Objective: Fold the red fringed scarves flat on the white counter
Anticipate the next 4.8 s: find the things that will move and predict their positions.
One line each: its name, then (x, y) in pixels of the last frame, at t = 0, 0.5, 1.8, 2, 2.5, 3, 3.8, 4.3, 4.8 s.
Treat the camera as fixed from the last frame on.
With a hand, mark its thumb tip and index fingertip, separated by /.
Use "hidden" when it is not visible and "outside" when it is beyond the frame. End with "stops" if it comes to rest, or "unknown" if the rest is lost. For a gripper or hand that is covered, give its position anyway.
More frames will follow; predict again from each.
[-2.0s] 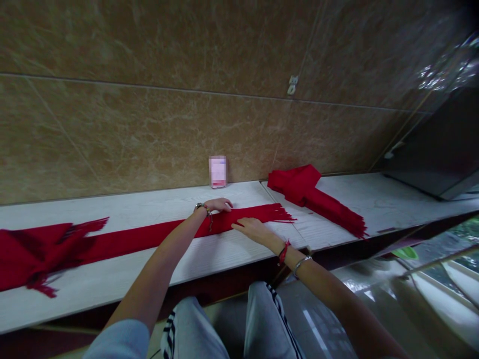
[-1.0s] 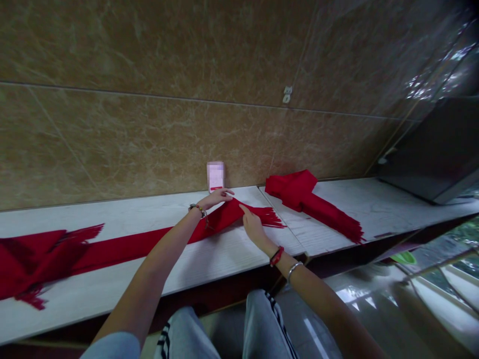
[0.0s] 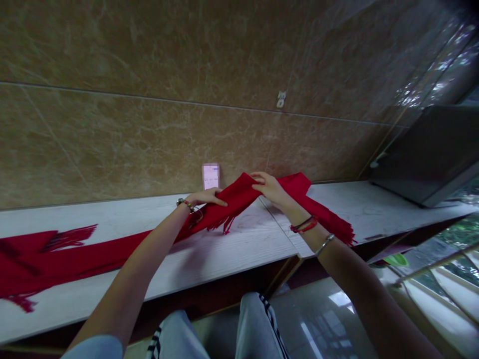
red fringed scarf: (127, 249) (138, 246) (124, 251) (119, 252) (142, 253) (150, 248) (145, 252) (148, 246) (147, 246)
left hand: (228, 206)/(233, 200) (229, 218)/(231, 213) (193, 248)/(195, 234) (173, 241)/(177, 229) (167, 241)/(170, 229) (131, 258)/(148, 250) (172, 237)/(176, 231) (177, 232)/(178, 231) (177, 233)/(176, 232)
right hand: (251, 187)/(249, 176) (256, 216)/(255, 207) (253, 222)/(248, 215) (225, 226)/(220, 218) (196, 246)/(189, 241) (201, 244)/(193, 241) (193, 243)/(189, 243) (199, 243)/(196, 240) (189, 244)/(184, 239)

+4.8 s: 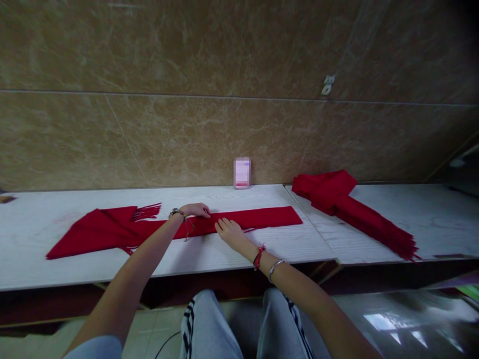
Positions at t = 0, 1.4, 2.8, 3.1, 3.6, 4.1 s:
red fringed scarf: (187, 227) (217, 215) (221, 225) (223, 223) (224, 225) (219, 222)
right hand: (222, 231)/(217, 226) (297, 211)/(286, 201) (301, 213)/(287, 202) (304, 217)/(288, 206) (286, 210)/(280, 202) (280, 213)/(276, 204)

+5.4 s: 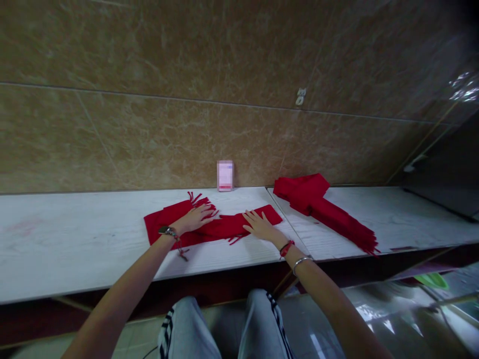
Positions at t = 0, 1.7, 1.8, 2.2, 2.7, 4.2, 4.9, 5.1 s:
red fringed scarf: (204, 232) (184, 231) (184, 231) (188, 229) (188, 230) (191, 231) stops
right hand: (246, 226)/(244, 212) (240, 229)/(230, 221) (240, 229)/(228, 223) (245, 223)/(231, 217) (248, 229)/(231, 224) (234, 231)/(226, 222) (219, 234)/(217, 222) (219, 234)/(218, 221)

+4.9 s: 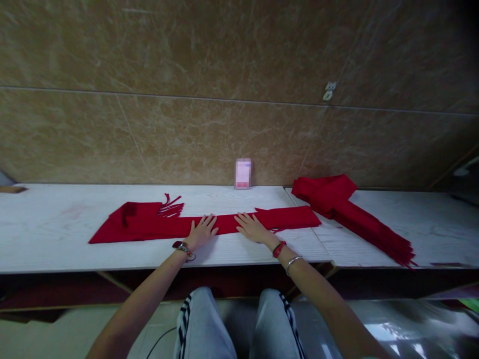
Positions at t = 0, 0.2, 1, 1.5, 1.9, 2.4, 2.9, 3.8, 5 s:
red fringed scarf: (213, 223) (212, 225) (208, 226) (207, 228) (206, 228) (206, 228) (206, 224) (240, 211) (240, 215)
left hand: (217, 229)/(216, 219) (212, 230)/(207, 219) (178, 229)/(188, 226) (178, 234)/(187, 231) (174, 238)/(184, 238) (200, 227)/(206, 218) (211, 216)/(211, 216) (284, 217)/(286, 200) (265, 214)/(273, 203)
right hand: (237, 229)/(234, 218) (236, 229)/(235, 217) (230, 232)/(219, 226) (234, 232)/(220, 227) (234, 235)/(220, 232) (231, 232)/(222, 228) (228, 229)/(223, 221) (311, 217)/(298, 207) (313, 208)/(300, 198)

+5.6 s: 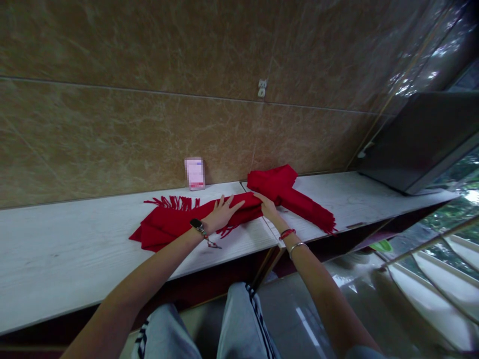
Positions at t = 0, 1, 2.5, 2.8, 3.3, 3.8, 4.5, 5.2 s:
red fringed scarf: (191, 216) (194, 216) (199, 219) (200, 218) (198, 218) (192, 215) (208, 221) (193, 222)
left hand: (225, 215)/(240, 205) (233, 212)/(242, 210) (227, 218)/(236, 208) (229, 220)/(237, 209) (238, 214)/(238, 204) (219, 211)/(219, 201) (145, 236)/(162, 225) (113, 209)/(111, 198)
right hand: (262, 206)/(252, 196) (268, 204)/(259, 192) (266, 212)/(256, 200) (266, 213)/(255, 200) (249, 206)/(245, 198) (248, 210)/(247, 202) (226, 217)/(223, 207) (227, 216)/(224, 207)

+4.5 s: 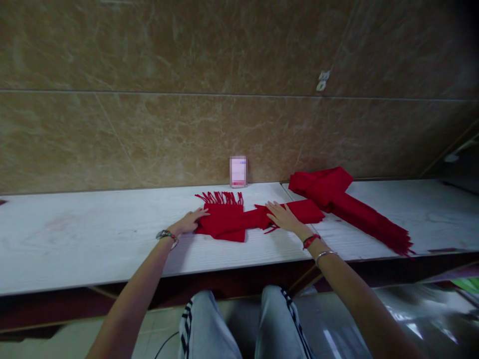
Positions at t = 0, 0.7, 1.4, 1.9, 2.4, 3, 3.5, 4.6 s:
red fringed scarf: (251, 218) (238, 217) (232, 219) (226, 220) (230, 218) (223, 221) (222, 221) (206, 224)
left hand: (196, 224)/(209, 216) (175, 197)/(173, 188) (123, 211)/(122, 197) (137, 226)/(150, 212) (140, 203)/(137, 203) (71, 212)/(71, 211) (125, 229)/(141, 220) (101, 240)/(108, 234)
right hand: (269, 216)/(265, 206) (270, 215)/(266, 206) (274, 217)/(267, 209) (234, 228)/(226, 221) (223, 226)/(218, 217) (232, 223)/(222, 218) (229, 224)/(219, 218) (239, 223)/(227, 219)

